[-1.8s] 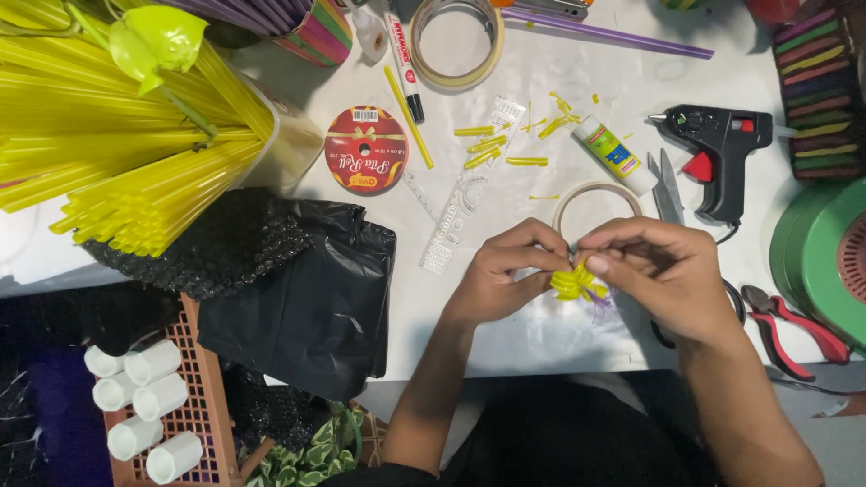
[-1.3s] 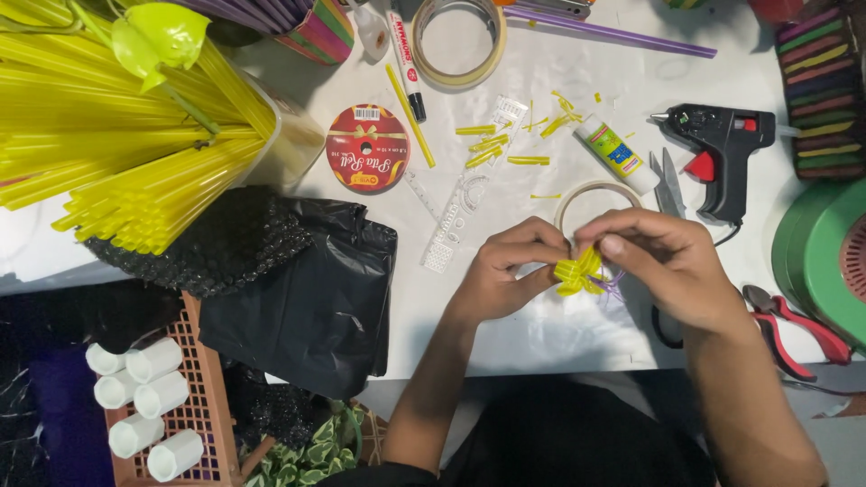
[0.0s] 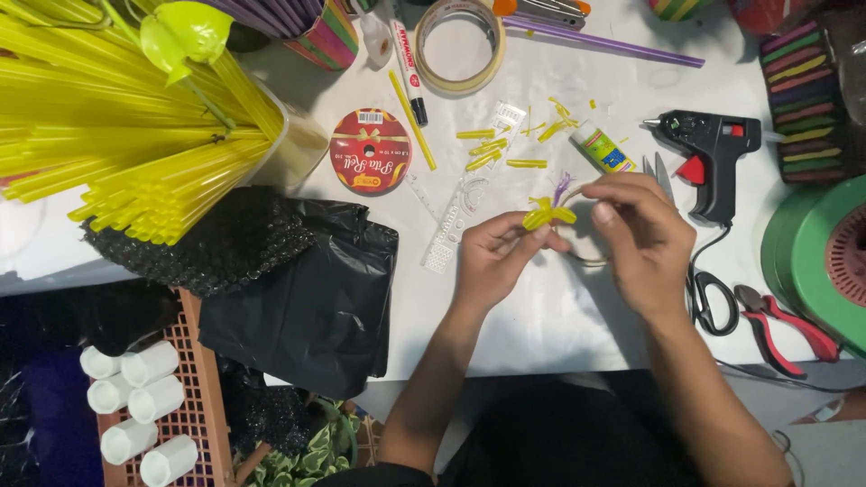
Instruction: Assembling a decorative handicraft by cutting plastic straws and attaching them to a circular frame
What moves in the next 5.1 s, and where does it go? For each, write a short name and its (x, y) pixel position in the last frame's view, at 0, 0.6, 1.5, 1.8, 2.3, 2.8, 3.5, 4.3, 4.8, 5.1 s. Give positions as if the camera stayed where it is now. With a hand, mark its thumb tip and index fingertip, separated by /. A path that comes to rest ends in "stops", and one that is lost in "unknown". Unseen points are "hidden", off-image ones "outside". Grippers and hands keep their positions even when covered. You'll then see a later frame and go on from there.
yellow straw flower: (547, 215) (557, 225) (515, 198) (519, 188) stops
small fringed purple straw piece: (562, 188) (583, 201) (670, 180) (584, 210) (559, 214) (556, 211) (565, 210) stops
left hand: (550, 230)/(555, 223) (558, 234)/(560, 225) (507, 206)/(510, 197) (557, 241)/(549, 228) (553, 231)/(561, 248) (549, 234)/(559, 251) (553, 230)/(563, 235) (551, 232)/(565, 227) (552, 235)/(564, 243) (554, 236)/(566, 243)
right hand: (598, 200)/(589, 190) (569, 214)/(575, 212) (660, 192)/(661, 187) (580, 220)/(583, 222) (561, 218)/(558, 232) (566, 227)/(554, 227) (565, 222)/(563, 226) (560, 218)/(567, 225) (582, 224)/(575, 217) (567, 230)/(561, 224)

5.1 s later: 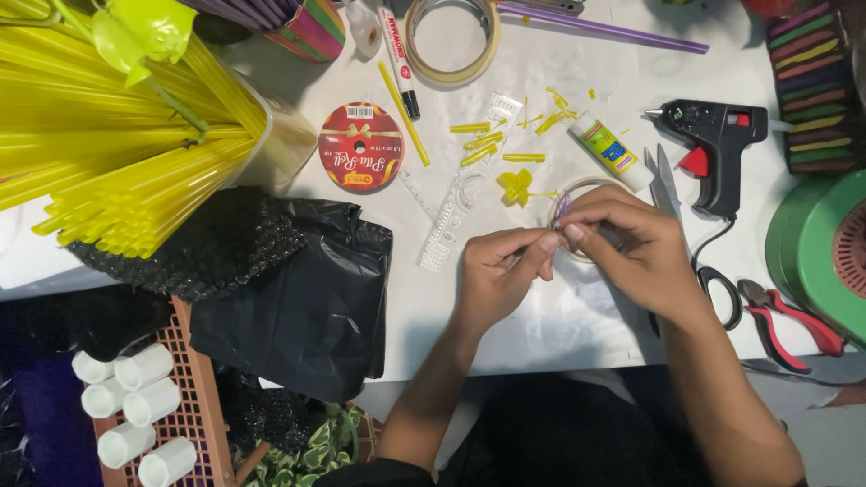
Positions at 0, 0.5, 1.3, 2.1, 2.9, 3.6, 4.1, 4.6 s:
small fringed purple straw piece: (562, 207) (568, 211) (575, 207) (585, 199) (585, 208) (562, 229) (556, 231) (545, 226)
short thin wire: hidden hidden (562, 234) (566, 229) (555, 257) (572, 279) (567, 277) hidden
left hand: (551, 236)/(564, 243) (557, 232)/(569, 232) (559, 238)/(574, 245) (562, 240)/(575, 239) (544, 231)/(545, 213) (561, 239)/(557, 224) (554, 238)/(552, 240) (543, 231)/(544, 233)
right hand: (565, 229)/(559, 224) (567, 221)/(569, 220) (573, 223)/(569, 234) (583, 206)/(582, 217) (573, 227)/(577, 228) (564, 246)/(555, 248) (562, 248)/(555, 247) (556, 240)/(546, 238)

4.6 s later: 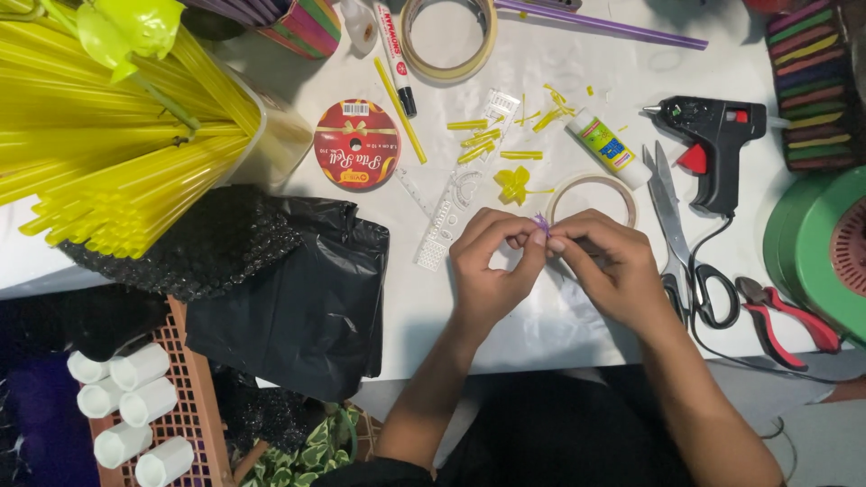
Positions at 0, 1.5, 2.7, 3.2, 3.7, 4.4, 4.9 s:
left hand: (541, 229)/(541, 231) (550, 231)/(548, 230) (557, 230)/(549, 229) (562, 232)/(555, 232) (557, 233)/(555, 234) stops
right hand: (554, 238)/(544, 236) (562, 238)/(546, 248) (562, 237)/(562, 234) stops

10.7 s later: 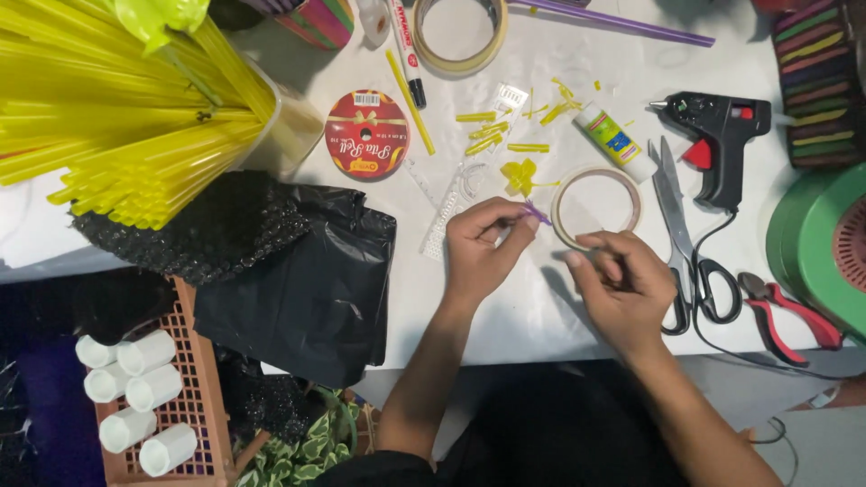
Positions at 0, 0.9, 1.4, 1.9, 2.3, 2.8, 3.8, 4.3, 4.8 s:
yellow straw flower: (518, 177) (518, 177) (518, 177) (518, 177) (518, 177) (534, 188) (540, 203) (545, 195) (490, 161)
small fringed purple straw piece: (536, 214) (543, 211) (451, 116) (409, 79) (381, 54) stops
short thin wire: hidden hidden (549, 172) (556, 185) (561, 194) (567, 205) (512, 230) stops
left hand: (536, 219)/(533, 214) (548, 218)/(546, 216) (454, 125)/(457, 134) (375, 68)/(375, 69) (504, 185)/(516, 152) (514, 185)/(535, 175) (529, 201)/(537, 183) (532, 204)/(537, 161) (480, 157)/(470, 147)
right hand: (566, 253)/(582, 238) (557, 220)/(557, 224) (543, 174)/(536, 167) (606, 150)/(584, 130) (600, 208)/(595, 187) (585, 225)/(586, 219) (542, 214)/(546, 191) (551, 199)/(549, 176) (527, 171)/(523, 145)

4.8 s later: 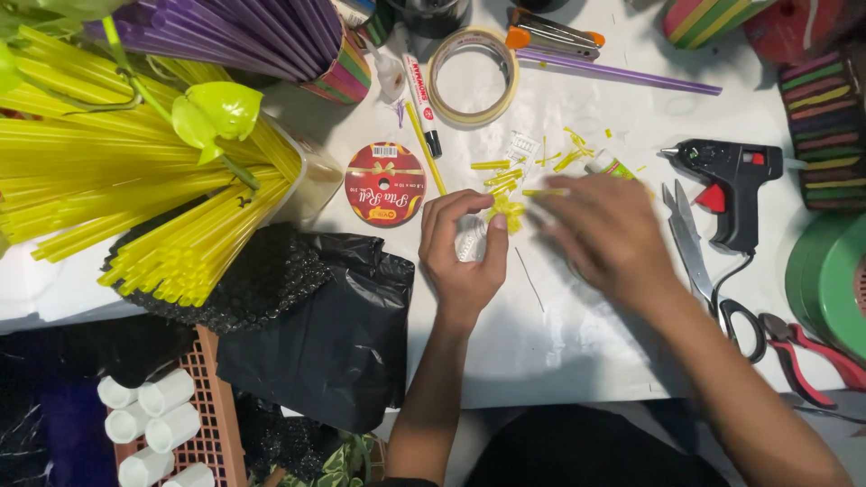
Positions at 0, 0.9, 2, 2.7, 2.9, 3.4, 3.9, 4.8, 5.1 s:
long purple straw: (618, 73) (520, 276) (535, 271) (523, 280) (527, 288) (530, 287) (528, 284) (507, 286) (508, 287)
left hand: (495, 212)/(486, 202) (605, 269)/(601, 244) (578, 258)/(581, 254) (564, 259)/(567, 261) (568, 266)/(575, 270) (569, 259)/(571, 263) (572, 256)/(573, 257) (552, 261)/(551, 264) (551, 262)/(549, 268)
right hand: (541, 221)/(537, 198) (609, 266)/(600, 249) (601, 257)/(604, 236) (589, 246)/(586, 256) (607, 238)/(591, 265) (579, 248)/(588, 251) (589, 246)/(593, 264) (668, 239)/(664, 232) (702, 354)/(744, 334)

